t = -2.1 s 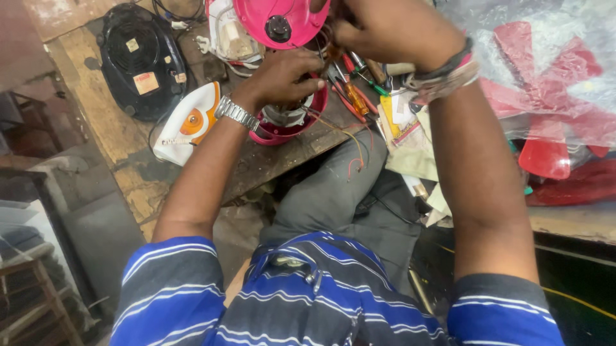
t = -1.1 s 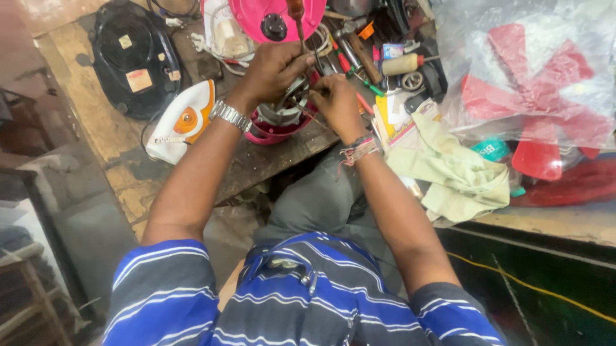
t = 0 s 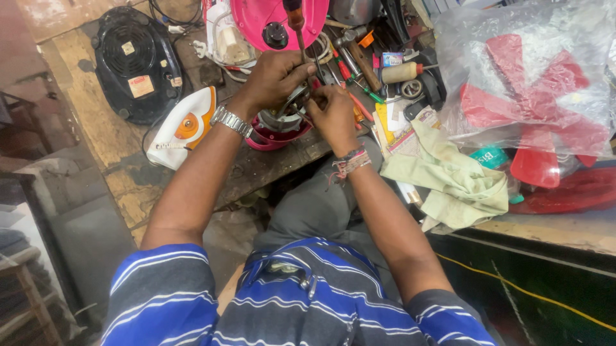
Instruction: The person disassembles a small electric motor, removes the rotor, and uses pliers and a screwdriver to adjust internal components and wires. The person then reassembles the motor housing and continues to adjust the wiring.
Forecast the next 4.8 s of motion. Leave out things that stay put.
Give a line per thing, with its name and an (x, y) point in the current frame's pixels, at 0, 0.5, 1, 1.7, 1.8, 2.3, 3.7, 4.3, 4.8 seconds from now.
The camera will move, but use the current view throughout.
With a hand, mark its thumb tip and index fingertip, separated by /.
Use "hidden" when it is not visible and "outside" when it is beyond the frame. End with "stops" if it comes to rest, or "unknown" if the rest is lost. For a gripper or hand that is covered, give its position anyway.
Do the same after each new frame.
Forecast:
black-handled screwdriver: (295, 19) (296, 19) (295, 20) (296, 19) (295, 18) (293, 18) (326, 87) hidden hidden
left hand: (313, 68)/(305, 71) (312, 68)/(306, 71) (312, 70)/(306, 72) (312, 69)/(306, 71) (312, 69)/(306, 71) (312, 68)/(305, 71) (322, 80)/(325, 85) (310, 66)/(313, 68) (319, 79)/(302, 73)
right hand: (312, 100)/(316, 97) (312, 100)/(315, 96) (312, 101)/(316, 97) (311, 101)/(315, 95) (311, 101)/(316, 97) (315, 97)/(318, 92) (228, 198)/(226, 192) unknown

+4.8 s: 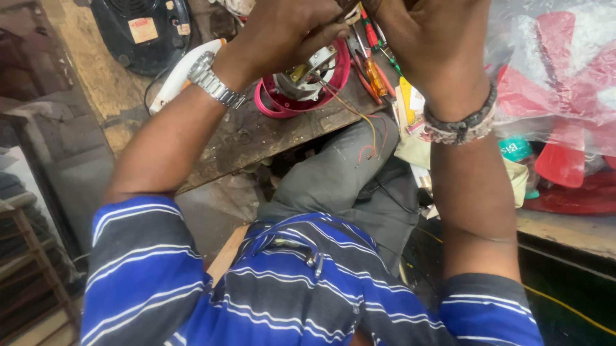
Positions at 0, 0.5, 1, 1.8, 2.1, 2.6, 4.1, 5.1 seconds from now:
black-handled screwdriver: hidden outside (409, 17) (391, 20) (368, 2) outside outside outside
electric motor with wires: (306, 71) (310, 58) (326, 81) (328, 81) (321, 69) (310, 63) (311, 70) (310, 73)
pink motor housing bowl: (302, 96) (302, 96) (311, 62) (314, 61) (316, 66) (309, 89) (312, 99) (312, 100)
left hand: (344, 36)/(325, 28) (324, 71)/(292, 13) (340, 104)/(309, 37) (340, 105)/(319, 44) (331, 89)/(317, 32) (324, 77)/(307, 20) (322, 87)/(309, 36) (322, 89)/(309, 35)
right hand: outside/(392, 11) outside (384, 22)/outside (365, 24)/outside (376, 7)/outside outside outside outside

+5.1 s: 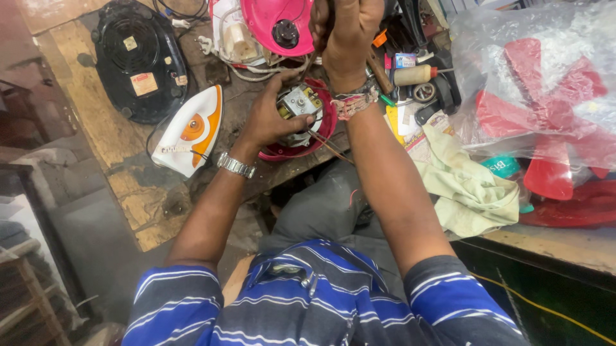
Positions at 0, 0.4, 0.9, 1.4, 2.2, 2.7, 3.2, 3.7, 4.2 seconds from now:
right hand: outside/(330, 13) outside/(318, 4) outside/(338, 5) outside outside/(307, 4) outside outside outside/(305, 11) (302, 0)/(308, 4)

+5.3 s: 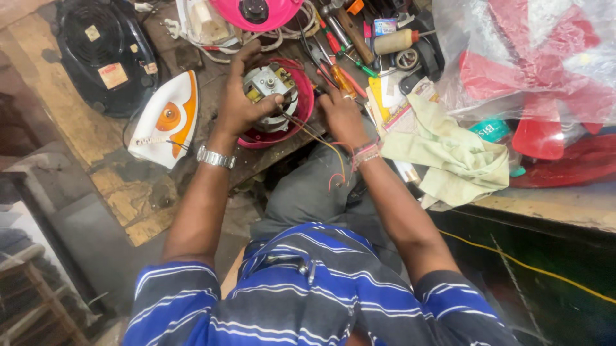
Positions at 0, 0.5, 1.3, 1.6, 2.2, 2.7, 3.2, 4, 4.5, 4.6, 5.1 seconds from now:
pink motor housing bowl: (276, 117) (272, 117) (276, 104) (268, 102) stops
long red and green screwdriver: (333, 41) (333, 41) (351, 37) (415, 67) (262, 158) (253, 178) (260, 184) (258, 173) (383, 152) (392, 137) (387, 123)
red-handled pliers: (328, 75) (328, 75) (328, 75) (328, 75) (328, 75) (328, 75) (318, 75) (336, 37) (477, 99) (499, 108) (493, 130)
amber-handled screwdriver: (342, 80) (342, 80) (342, 80) (342, 80) (348, 78) (358, 51) (352, 71) stops
left hand: (281, 97)/(255, 42) (282, 145)/(223, 106) (283, 136)/(234, 107) (273, 145)/(254, 124) (266, 170)/(265, 148) (260, 189)/(260, 171) (268, 193)/(266, 179) (270, 177)/(263, 171) (388, 165)/(386, 135) (400, 151)/(397, 121) (397, 136)/(395, 106)
right hand: (325, 111)/(322, 100) (341, 53)/(348, 38) (356, 50)/(370, 44) (434, 93)/(441, 97) (355, 96)/(358, 87) (359, 74)/(361, 55) (328, 99)/(333, 89) (364, 42)/(358, 33) (453, 129)/(468, 110) (460, 129)/(479, 116) (454, 146)/(473, 133)

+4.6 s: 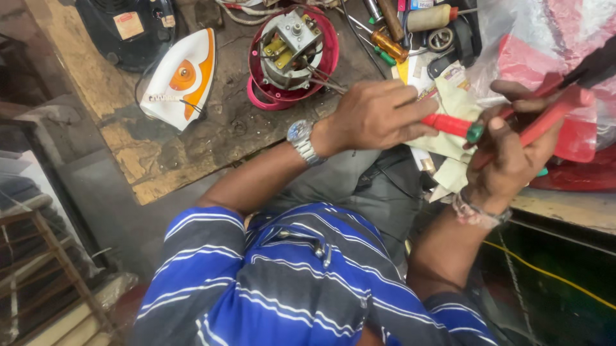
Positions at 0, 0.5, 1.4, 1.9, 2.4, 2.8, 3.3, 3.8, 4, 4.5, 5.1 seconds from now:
black-handled screwdriver: hidden hidden hidden hidden hidden hidden hidden (363, 75) (462, 41) (357, 27) (332, 23)
long red and green screwdriver: (428, 119) (426, 103) (434, 106) (426, 124) (423, 127) (339, 197) (290, 150) (280, 133) (281, 134) (274, 133) (274, 133)
red-handled pliers: (558, 96) (546, 120) (465, 149) (505, 161) (497, 153) (396, 116) (359, 53) (375, 64) stops
left hand: (430, 137)/(433, 105) (430, 121)/(433, 88) (426, 116)/(419, 99) (437, 149)/(425, 112) (436, 151)/(423, 115) (336, 208)/(338, 195) (279, 145)/(288, 143) (271, 135)/(282, 121) (273, 119)/(272, 104) (298, 86)/(262, 26) (293, 87)/(255, 29)
right hand: (496, 122)/(518, 110) (485, 140)/(508, 128) (439, 169)/(481, 139) (447, 170)/(501, 145) (445, 169)/(493, 139) (384, 146)/(401, 108) (324, 106)/(332, 82) (362, 87)/(375, 66) (444, 47)/(504, 23) (326, 35)/outside (297, 35)/outside

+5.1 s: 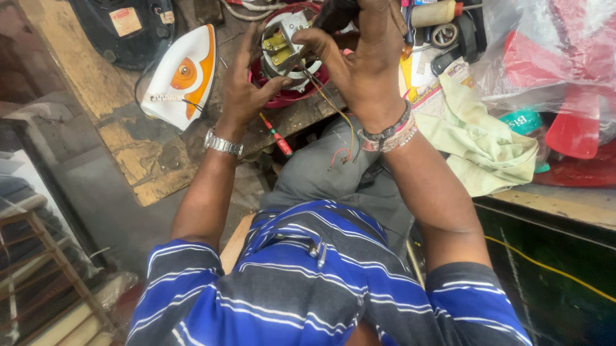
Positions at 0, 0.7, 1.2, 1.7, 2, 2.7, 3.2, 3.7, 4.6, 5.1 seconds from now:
black-handled screwdriver: (333, 17) (321, 16) (297, 36) (298, 37) (302, 36) (303, 42) (295, 34) (459, 30) hidden hidden
electric motor with wires: (286, 44) (283, 49) (280, 57) (284, 52) (285, 53) (280, 51) (280, 47) (292, 43) (273, 16) (246, 26)
pink motor housing bowl: (291, 77) (291, 77) (288, 83) (288, 80) (289, 82) (287, 79) (284, 77) (296, 64) (301, 67) (369, 19)
left hand: (292, 84)/(251, 24) (288, 85)/(255, 28) (286, 88)/(251, 21) (281, 84)/(259, 27) (284, 85)/(259, 27) (289, 87)/(250, 20) (288, 85)/(250, 16) (292, 85)/(238, 25) (298, 53)/outside (272, 73)/outside
right hand: (296, 31)/outside (300, 31)/outside outside/(290, 4) outside/(296, 9) outside/(302, 5) (305, 15)/(300, 9) outside (446, 37)/(484, 19) (320, 82)/(333, 62) (392, 41)/(408, 21)

